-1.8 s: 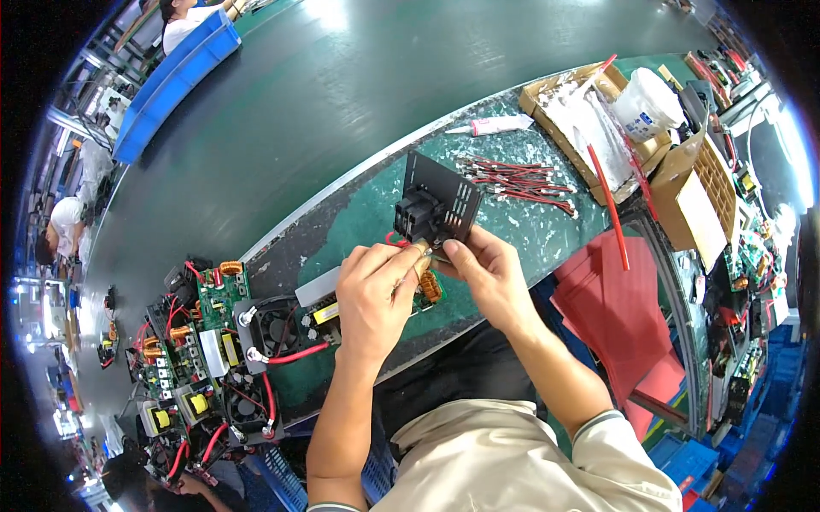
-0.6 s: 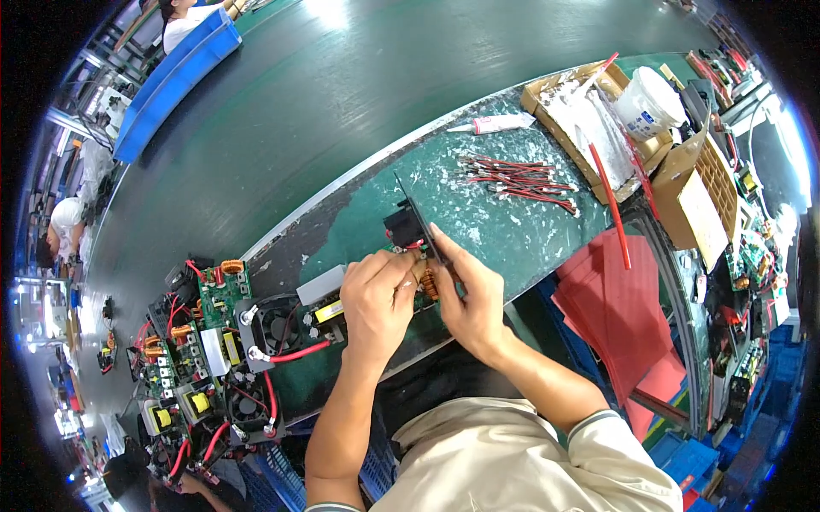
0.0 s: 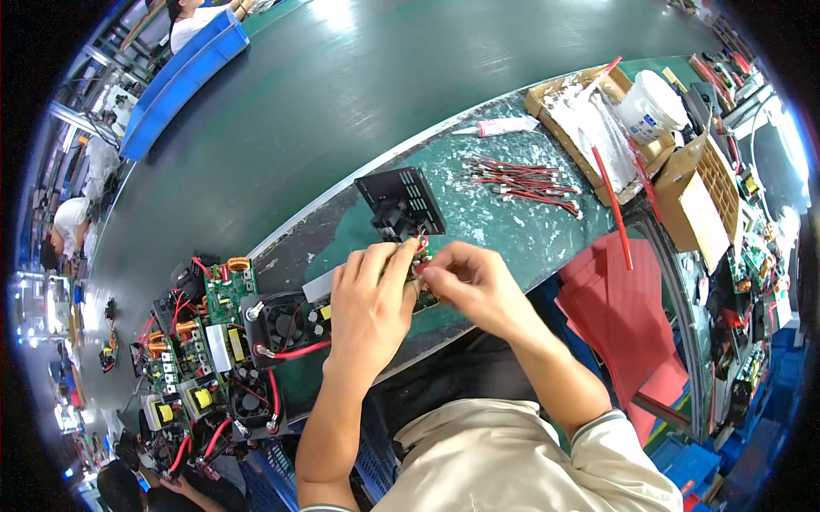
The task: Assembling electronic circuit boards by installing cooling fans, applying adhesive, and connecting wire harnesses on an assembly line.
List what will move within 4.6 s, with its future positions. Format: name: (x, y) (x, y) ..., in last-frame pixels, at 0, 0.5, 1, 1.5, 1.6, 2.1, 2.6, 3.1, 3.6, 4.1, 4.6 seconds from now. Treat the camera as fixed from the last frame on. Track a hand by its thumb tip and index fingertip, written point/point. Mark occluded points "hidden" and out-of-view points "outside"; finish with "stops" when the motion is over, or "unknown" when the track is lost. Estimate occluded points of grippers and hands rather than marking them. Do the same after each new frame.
green circuit board with fan: (325, 311) (327, 310) (327, 310) (327, 310) (327, 310) (327, 310) (370, 299) (368, 294) (374, 287) (364, 292) (364, 289)
black vented socket panel: (400, 202) (400, 202) (403, 224) (404, 226) (401, 228) (408, 236) (384, 193) stops
long red brush: (614, 205) (614, 205) (614, 205) (614, 205) (614, 205) (614, 205) (614, 205) (614, 205) (614, 205) (614, 204) (649, 175)
left hand: (407, 280)/(408, 249) (403, 265)/(404, 251) (407, 271)/(406, 254) (408, 272)/(403, 257) (408, 272)/(404, 259) (408, 278)/(409, 266) (397, 325)/(364, 268) (407, 315)/(357, 269) (404, 309)/(353, 265) (383, 327)/(331, 281) (387, 313)/(323, 280)
right hand: (425, 271)/(429, 278) (431, 209)/(439, 179) (439, 263)/(430, 231) (442, 268)/(430, 230) (443, 268)/(431, 230) (439, 280)/(431, 244) (427, 316)/(420, 251) (431, 320)/(423, 253) (429, 313)/(423, 254) (610, 240)/(627, 218) (612, 151)/(616, 144)

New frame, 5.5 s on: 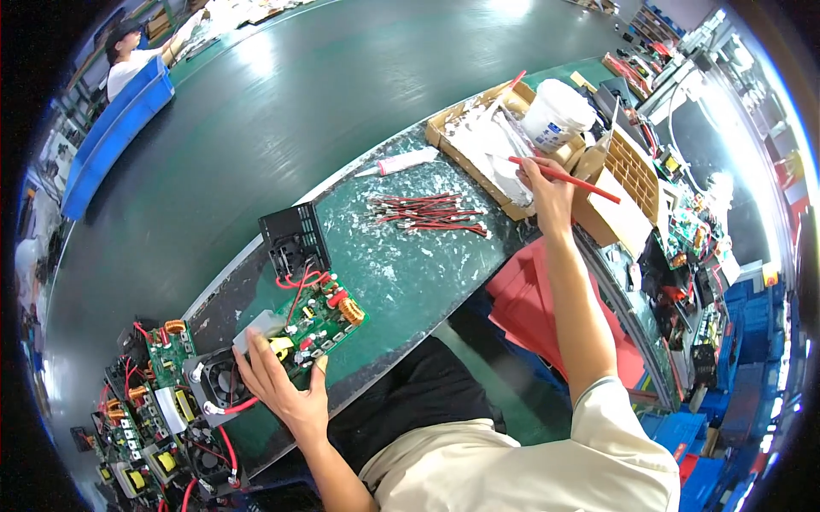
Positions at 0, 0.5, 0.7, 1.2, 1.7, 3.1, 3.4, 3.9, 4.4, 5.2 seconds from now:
green circuit board with fan: (295, 335) (295, 335) (295, 335) (288, 348) (288, 364) (280, 371) (277, 372) (278, 371) (281, 368) (284, 361)
long red brush: (564, 177) (553, 181) (564, 162) (506, 232) (458, 322) (414, 327) (409, 338) (453, 311) (436, 325) (535, 283)
right hand: (526, 160)/(524, 159) (518, 173)/(517, 162) (524, 164)/(524, 153) (478, 235)/(466, 224) (397, 341)/(380, 335) (362, 345)/(341, 344) (347, 353)/(328, 354) (387, 324)/(368, 317) (366, 348)/(354, 344) (491, 278)/(497, 264)

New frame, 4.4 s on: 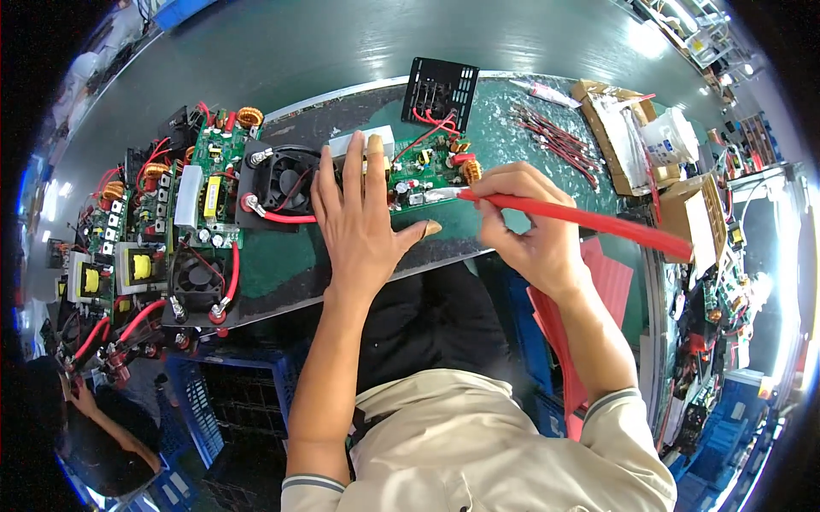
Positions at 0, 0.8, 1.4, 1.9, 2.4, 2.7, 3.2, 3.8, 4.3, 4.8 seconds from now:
green circuit board with fan: (397, 174) (431, 156) (387, 3) outside outside (295, 2) (219, 3) stops
black vented socket panel: (439, 93) (439, 93) (341, 23) outside outside outside stops
long red brush: (570, 215) (628, 244) (619, 191) (626, 174) stops
green circuit board with fan: (213, 192) (213, 192) (213, 192) (213, 192) (213, 192) (213, 192) (245, 159) (366, 219) stops
left hand: (430, 226)/(378, 139) (340, 210)/(349, 131) (351, 53)/(346, 14) (233, 4)/(242, 16) outside (277, 15)/outside (247, 177)/(238, 115) (361, 176)/(372, 80) unknown
right hand: (489, 207)/(485, 193) (602, 217)/(615, 206) (637, 190)/(635, 160) (528, 167)/(518, 140) (408, 182)/(393, 158) (307, 115)/(313, 80) (298, 91)/(309, 84) (462, 240)/(497, 174) (287, 344)/(255, 349) (474, 134)/(450, 89)

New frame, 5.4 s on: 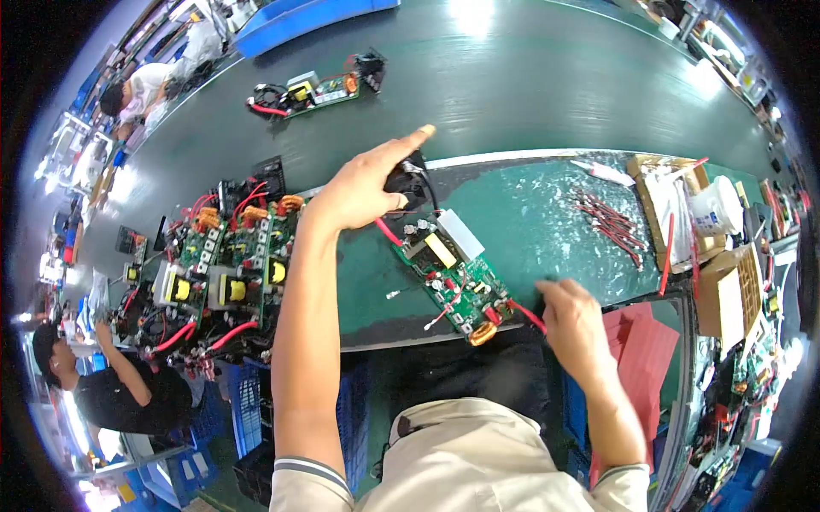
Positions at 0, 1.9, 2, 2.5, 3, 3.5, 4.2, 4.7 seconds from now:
green circuit board with fan: (446, 260) (457, 252) (456, 254) (455, 258) (459, 251) (453, 247) (454, 246) (445, 197)
left hand: (398, 204)/(430, 129) (408, 181)/(411, 159) (407, 179)/(411, 160) (416, 220)/(423, 188) (396, 184)/(400, 161) (406, 185)/(417, 170) (399, 169)/(403, 154) (373, 157)/(376, 134)
right hand: (554, 305)/(542, 286) (481, 224)/(467, 207) (480, 224)/(467, 208) (480, 227)/(467, 213) (599, 183)/(592, 150) (619, 196)/(609, 169) stops

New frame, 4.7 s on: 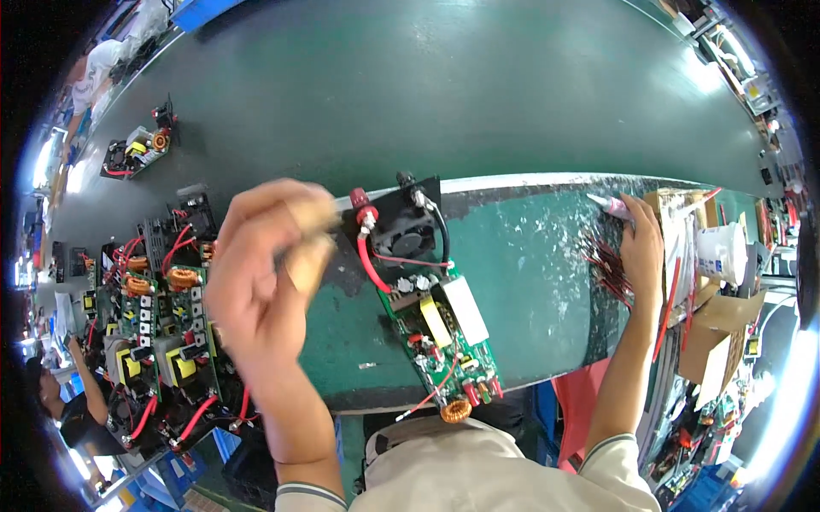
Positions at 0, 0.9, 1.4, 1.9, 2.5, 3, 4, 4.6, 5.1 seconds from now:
green circuit board with fan: (438, 326) (439, 331) (442, 328) (454, 327) (439, 331) (444, 334) (456, 322) stops
white and pink glue tube: (619, 209) (619, 210) (619, 207) (630, 213) (612, 224) (615, 224) stops
left hand: (321, 240)/(322, 199) (392, 233)/(375, 173) (406, 305)/(408, 266) (417, 279)/(392, 207) (386, 237)/(380, 190) (415, 302)/(420, 267) (371, 202)/(370, 171) (386, 205)/(389, 176) (388, 218)/(395, 208)
right hand: (635, 228)/(627, 196) (634, 226)/(626, 199) (633, 228)/(630, 198) (640, 229)/(640, 206) (615, 245)/(624, 221) (593, 238)/(596, 201) (478, 253)/(488, 247) (474, 255)/(479, 245) (480, 258)/(484, 250)

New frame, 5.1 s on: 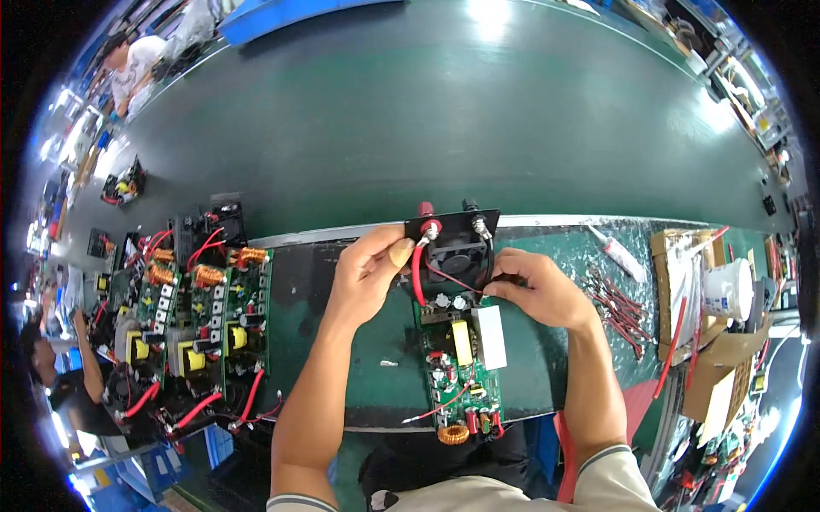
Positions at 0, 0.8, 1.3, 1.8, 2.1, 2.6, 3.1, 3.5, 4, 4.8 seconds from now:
white and pink glue tube: (621, 257) (621, 257) (621, 257) (621, 257) (618, 254) (529, 251) (513, 263) (567, 301) (548, 321) (549, 321)
left hand: (407, 247)/(414, 238) (350, 219)/(342, 187) (107, 91)/(134, 54) (339, 184)/(335, 164) (356, 218)/(348, 194) (491, 290)/(440, 191) (489, 271)/(431, 198) (444, 291)/(440, 230) (469, 332)/(449, 242) (471, 332)/(453, 239)
right hand: (489, 290)/(494, 283) (526, 256)/(522, 232) (346, 454)/(314, 417) (492, 457)/(484, 428) (626, 266)/(633, 230) (533, 281)/(548, 217) (569, 279)/(519, 247) (601, 297)/(571, 276) (587, 316)/(547, 311) (589, 313)/(552, 310)

